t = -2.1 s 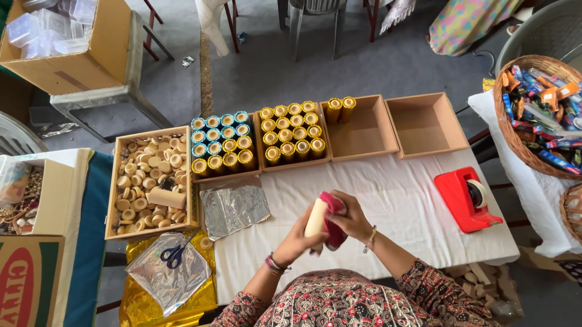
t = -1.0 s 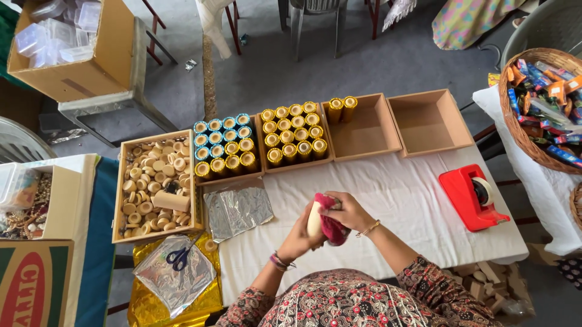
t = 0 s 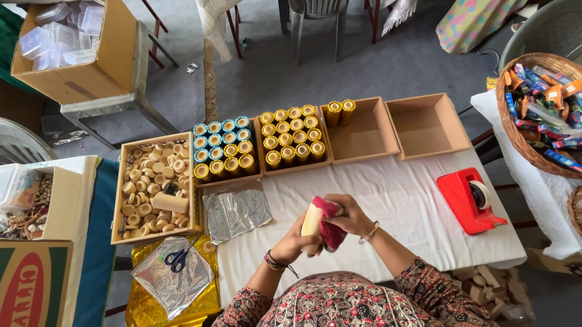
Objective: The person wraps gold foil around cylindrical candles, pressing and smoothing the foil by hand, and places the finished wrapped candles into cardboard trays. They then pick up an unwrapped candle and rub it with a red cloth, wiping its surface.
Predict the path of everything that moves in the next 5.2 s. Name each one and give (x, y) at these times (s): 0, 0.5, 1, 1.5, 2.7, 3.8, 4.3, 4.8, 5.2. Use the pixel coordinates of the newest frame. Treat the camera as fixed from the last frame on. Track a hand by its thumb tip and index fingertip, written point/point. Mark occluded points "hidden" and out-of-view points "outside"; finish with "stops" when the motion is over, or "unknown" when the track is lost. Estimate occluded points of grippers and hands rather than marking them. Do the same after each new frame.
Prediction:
cream cylindrical candle: (312, 224) (316, 227) (313, 235) (314, 225) (310, 203) (310, 210) (323, 209) (323, 204) (317, 209)
red cloth: (331, 224) (337, 223) (336, 230) (333, 218) (327, 205) (328, 222) (338, 241) (340, 225) (331, 210)
left hand: (319, 239)/(323, 205) (323, 237)/(328, 203) (324, 240)/(327, 198) (318, 214)/(316, 188) (297, 196)/(296, 198) (294, 192)/(303, 196) (310, 210)/(309, 191) outside/(295, 294) (310, 201)/(296, 188)
right hand: (320, 217)/(322, 208) (326, 215)/(324, 206) (325, 226)/(322, 209) (326, 207)/(321, 196) (330, 202)/(325, 187) (317, 233)/(308, 201) (325, 238)/(316, 218) (326, 230)/(322, 207) (323, 231)/(324, 199)

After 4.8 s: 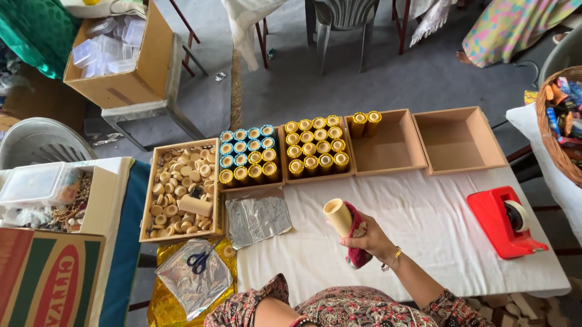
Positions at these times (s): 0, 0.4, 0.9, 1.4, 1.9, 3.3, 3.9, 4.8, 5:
cream cylindrical candle: (339, 217) (333, 222) (333, 233) (329, 231) (331, 217) (324, 223) (328, 225) (337, 220) (332, 223)
red cloth: (356, 240) (347, 224) (351, 247) (350, 247) (344, 225) (338, 234) (342, 232) (353, 230) (347, 230)
left hand: outside/(309, 310) (327, 214)/(313, 200) (323, 210)/(317, 203) (312, 207)/(312, 201) (324, 219)/(321, 212) (307, 216)/(315, 219) (311, 214)/(323, 222) (321, 214)/(326, 218) (314, 210)/(322, 216)
right hand: (342, 244)/(338, 220) (338, 245)/(341, 212) (339, 256)/(328, 233) (335, 243)/(324, 226) (346, 205)/(338, 201) (329, 232)/(338, 228) (335, 235)/(345, 231) (345, 223)/(350, 221) (338, 230)/(347, 222)

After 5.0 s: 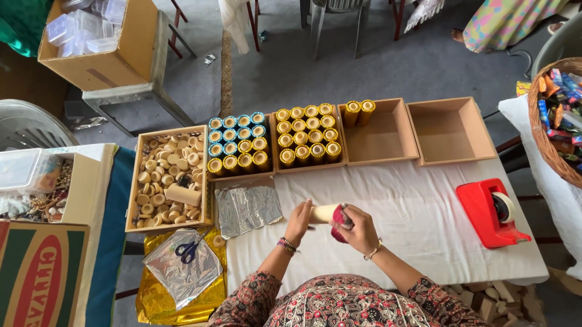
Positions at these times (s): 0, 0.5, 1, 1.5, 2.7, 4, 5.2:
cream cylindrical candle: (325, 214) (342, 222) (339, 222) (324, 207) (333, 212) (325, 230) (340, 216)
red cloth: (339, 223) (359, 239) (356, 238) (339, 211) (353, 230) (344, 234) (361, 229)
left hand: (307, 200)/(315, 207) (299, 170)/(295, 176) (299, 171)/(296, 177) (310, 195)/(317, 201) (329, 219)/(320, 206) (310, 219)/(315, 225) (335, 223)/(327, 213)
right hand: (331, 222)/(340, 214) (353, 220)/(355, 222) (350, 220)/(353, 222) (331, 212)/(340, 205) (348, 210)/(350, 210) (337, 240)/(344, 226) (353, 211)/(353, 211)

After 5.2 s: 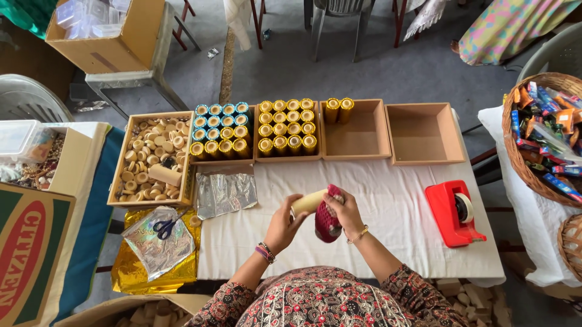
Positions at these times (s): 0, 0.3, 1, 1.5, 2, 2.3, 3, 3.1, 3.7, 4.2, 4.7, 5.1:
cream cylindrical candle: (310, 202) (302, 198) (301, 197) (296, 201) (294, 194) (294, 189) (302, 188) (298, 196) (303, 188) (305, 188) (302, 188) (296, 198)
red cloth: (328, 216) (319, 212) (318, 209) (313, 207) (312, 206) (311, 203) (318, 200) (310, 203) (318, 199) (321, 199) (315, 202) (309, 201)
left hand: (303, 207)/(299, 199) (292, 196)/(293, 192) (296, 202)/(293, 196) (289, 205)/(289, 202) (287, 203)/(285, 192) (286, 196)/(286, 187) (293, 191)/(290, 185) (286, 188)/(291, 193) (296, 190)/(294, 184) (302, 197)/(301, 187) (296, 194)/(293, 185) (285, 189)/(292, 195)
right hand: (322, 198)/(323, 199) (313, 200)/(317, 200) (312, 194)/(316, 197) (306, 198)/(311, 195) (305, 195)/(309, 194) (305, 190)/(309, 187) (312, 191)/(317, 186) (302, 202)/(311, 190) (312, 191)/(318, 184) (315, 186)/(319, 182) (313, 188)/(315, 181) (299, 203)/(307, 192)

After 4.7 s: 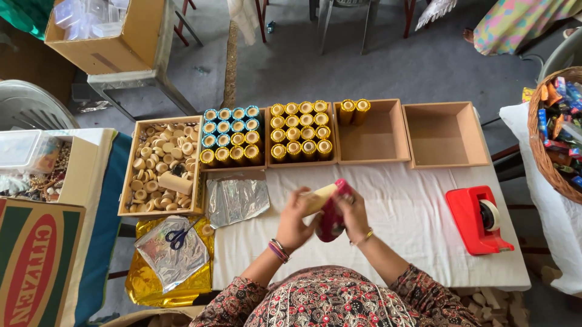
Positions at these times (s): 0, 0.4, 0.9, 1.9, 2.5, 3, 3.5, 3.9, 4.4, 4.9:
cream cylindrical candle: (319, 199) (313, 209) (317, 206) (302, 184) (304, 194) (306, 199) (315, 212) (324, 205) (319, 209) (307, 207)
red cloth: (333, 213) (328, 214) (334, 208) (313, 205) (312, 216) (319, 209) (332, 219) (344, 204) (335, 209) (322, 211)
left hand: (313, 205)/(310, 196) (300, 198)/(307, 203) (314, 207)/(322, 192) (304, 187)/(297, 172) (297, 180)/(302, 185) (306, 190)/(304, 193) (310, 194)/(311, 201) (313, 200)/(309, 199) (299, 198)/(310, 204) (294, 193)/(303, 200)
right hand: (330, 198)/(332, 190) (318, 216)/(326, 204) (327, 197)/(331, 193) (313, 204)/(315, 184) (307, 226)/(305, 184) (314, 222)/(313, 188) (324, 232)/(319, 202) (339, 203)/(339, 197) (324, 215)/(326, 197) (317, 224)/(315, 202)

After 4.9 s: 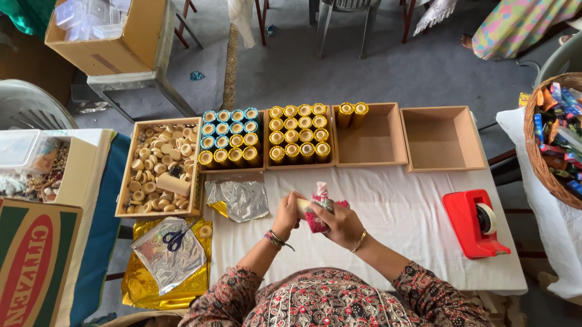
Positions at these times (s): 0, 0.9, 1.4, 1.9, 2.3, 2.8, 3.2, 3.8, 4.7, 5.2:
cream cylindrical candle: (306, 208) (323, 207) (311, 202) (315, 204) (305, 203) (310, 206) (308, 210) (309, 206) (307, 211) (319, 206)
red cloth: (321, 212) (336, 211) (325, 202) (330, 216) (326, 219) (331, 218) (323, 218) (328, 216) (320, 215) (330, 214)
left hand: (293, 194)/(302, 201) (329, 214)/(312, 199) (302, 190)/(310, 193) (319, 213)/(308, 198) (296, 199)/(296, 197) (303, 200)/(303, 196) (292, 202)/(298, 207) (299, 202)/(303, 202) (293, 203)/(300, 206) (305, 202)/(309, 209)
right hand: (316, 224)/(314, 203) (337, 182)/(324, 188) (331, 194)/(324, 179) (331, 188)/(326, 195) (320, 206)/(325, 205) (325, 209)/(331, 202) (315, 220)/(326, 210) (321, 208)/(327, 201) (311, 219)/(322, 203) (321, 212)/(329, 203)

